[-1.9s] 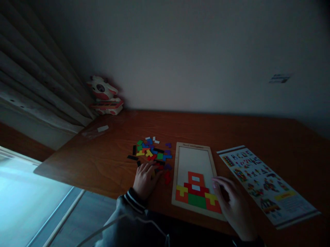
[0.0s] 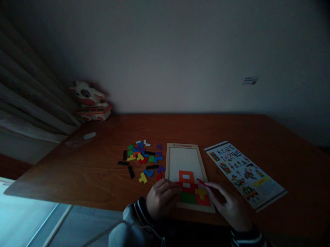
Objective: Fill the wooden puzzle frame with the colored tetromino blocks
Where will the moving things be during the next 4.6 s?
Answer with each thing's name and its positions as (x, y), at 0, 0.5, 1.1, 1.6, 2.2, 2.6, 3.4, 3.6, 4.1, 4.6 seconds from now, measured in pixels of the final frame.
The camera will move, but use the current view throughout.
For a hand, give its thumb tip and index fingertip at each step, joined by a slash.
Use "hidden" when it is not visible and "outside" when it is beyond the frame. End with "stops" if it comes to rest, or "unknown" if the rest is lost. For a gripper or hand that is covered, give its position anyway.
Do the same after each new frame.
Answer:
red Z-shaped block: (160, 176) (160, 176) (160, 176) (160, 176) (160, 179) (161, 180) (174, 179) (177, 181) stops
left hand: (177, 194)/(183, 191) (177, 193)/(183, 191) (163, 185)/(169, 181) (147, 183)/(146, 173) (158, 182)/(161, 175) (159, 183)/(162, 178) (170, 187)/(176, 182) (174, 192)/(178, 183) (171, 189)/(179, 186) (174, 190)/(178, 183)

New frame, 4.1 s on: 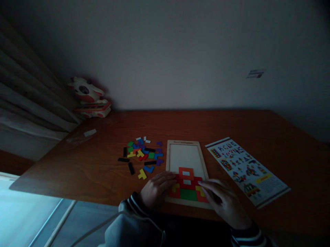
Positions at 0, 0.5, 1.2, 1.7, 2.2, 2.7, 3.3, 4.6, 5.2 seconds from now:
blue L-shaped block: (149, 169) (149, 169) (149, 169) (149, 169) (149, 171) (149, 173) hidden (175, 169) (177, 167)
left hand: (171, 186)/(179, 182) (174, 187)/(178, 179) (174, 189)/(178, 182) (174, 190)/(177, 182) (156, 172)/(159, 167) (153, 174)/(152, 169) (146, 171)/(149, 165) (168, 181)/(172, 175) (178, 190)/(180, 186)
right hand: (206, 191)/(200, 184) (206, 188)/(200, 179) (205, 190)/(197, 184) (205, 191)/(197, 184) (207, 187)/(203, 181) (208, 185)/(204, 180) (209, 183)/(206, 179) (179, 166)/(178, 167) (181, 162)/(180, 164)

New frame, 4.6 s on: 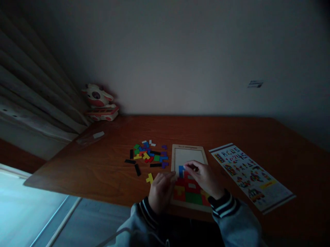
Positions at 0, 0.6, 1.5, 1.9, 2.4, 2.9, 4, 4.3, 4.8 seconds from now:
blue L-shaped block: (163, 158) (163, 158) (163, 158) (163, 158) (164, 159) (176, 172) (197, 172) stops
left hand: (174, 182)/(177, 176) (184, 192)/(186, 189) (183, 191)/(185, 190) (160, 169)/(163, 164) (163, 161)/(165, 158) (170, 169)/(174, 165) (187, 190)/(189, 186) stops
right hand: (185, 168)/(183, 169) (186, 165)/(184, 167) (184, 170)/(184, 169) (198, 174)/(197, 171) (218, 178)/(216, 173) (205, 188)/(203, 179) (200, 169)/(198, 169) stops

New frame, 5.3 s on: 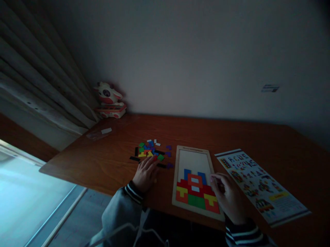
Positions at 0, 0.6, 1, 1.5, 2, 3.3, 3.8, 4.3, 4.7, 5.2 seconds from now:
yellow T-shaped block: (150, 154) (154, 160) (158, 165) (164, 172) (177, 185) (209, 182) stops
yellow T-shaped block: (153, 177) (153, 177) (153, 177) (153, 177) (153, 177) (173, 178) (179, 176) (178, 176) (178, 175) (182, 176)
left hand: (157, 169)/(160, 161) (147, 160)/(153, 154) (147, 159)/(152, 155) (159, 171)/(164, 170) (173, 193)/(180, 189) (173, 183)/(175, 174) (181, 181)/(184, 172) (176, 178)/(178, 172) (177, 181)/(181, 176) (176, 186)/(182, 181)
right hand: (212, 180)/(211, 178) (214, 182)/(214, 179) (214, 182)/(214, 179) (212, 186)/(211, 182) (182, 189)/(181, 186) (214, 184)/(212, 177) stops

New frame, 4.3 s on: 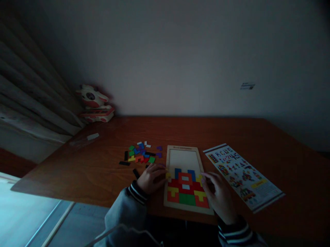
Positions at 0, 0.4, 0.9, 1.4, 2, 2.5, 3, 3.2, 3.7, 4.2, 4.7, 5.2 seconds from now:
black straight block: (126, 156) (126, 156) (126, 156) (126, 156) (126, 156) (126, 156) (126, 156) (127, 157) (130, 164) (140, 165) (140, 165) hidden
left hand: (166, 179)/(168, 172) (168, 181)/(172, 176) (167, 187)/(173, 181) (167, 186)/(173, 183) (166, 195)/(171, 189) (162, 189)/(165, 182) (139, 175)/(131, 158) (133, 173)/(130, 161) (132, 173)/(133, 169) (146, 181)/(147, 171) (142, 181)/(145, 175) (146, 181)/(149, 174)
right hand: (203, 180)/(202, 174) (203, 180)/(201, 175) (202, 181)/(200, 175) (201, 182)/(199, 176) (201, 181)/(200, 177) (205, 184)/(204, 180) (205, 185)/(205, 180) (205, 186)/(205, 181) (204, 186)/(206, 181) (204, 186)/(206, 180) (175, 194)/(173, 186) (157, 179)/(151, 173)

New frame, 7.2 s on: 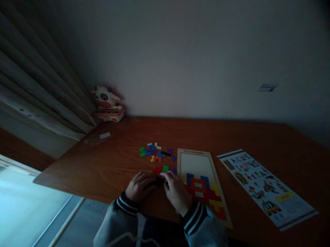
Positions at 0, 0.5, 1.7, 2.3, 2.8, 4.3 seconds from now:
purple T-shaped block: (174, 170) (174, 170) (174, 170) (174, 170) (174, 170) (213, 176)
left hand: (156, 186)/(156, 180) (157, 184)/(158, 178) (153, 173)/(156, 166) (155, 172)/(155, 168) (154, 172)/(155, 170) (157, 174)/(159, 171)
right hand: (167, 183)/(158, 175) (164, 183)/(157, 179) (175, 201)/(165, 191) (178, 221)/(171, 216) (178, 206)/(171, 200) (215, 177)/(214, 173)

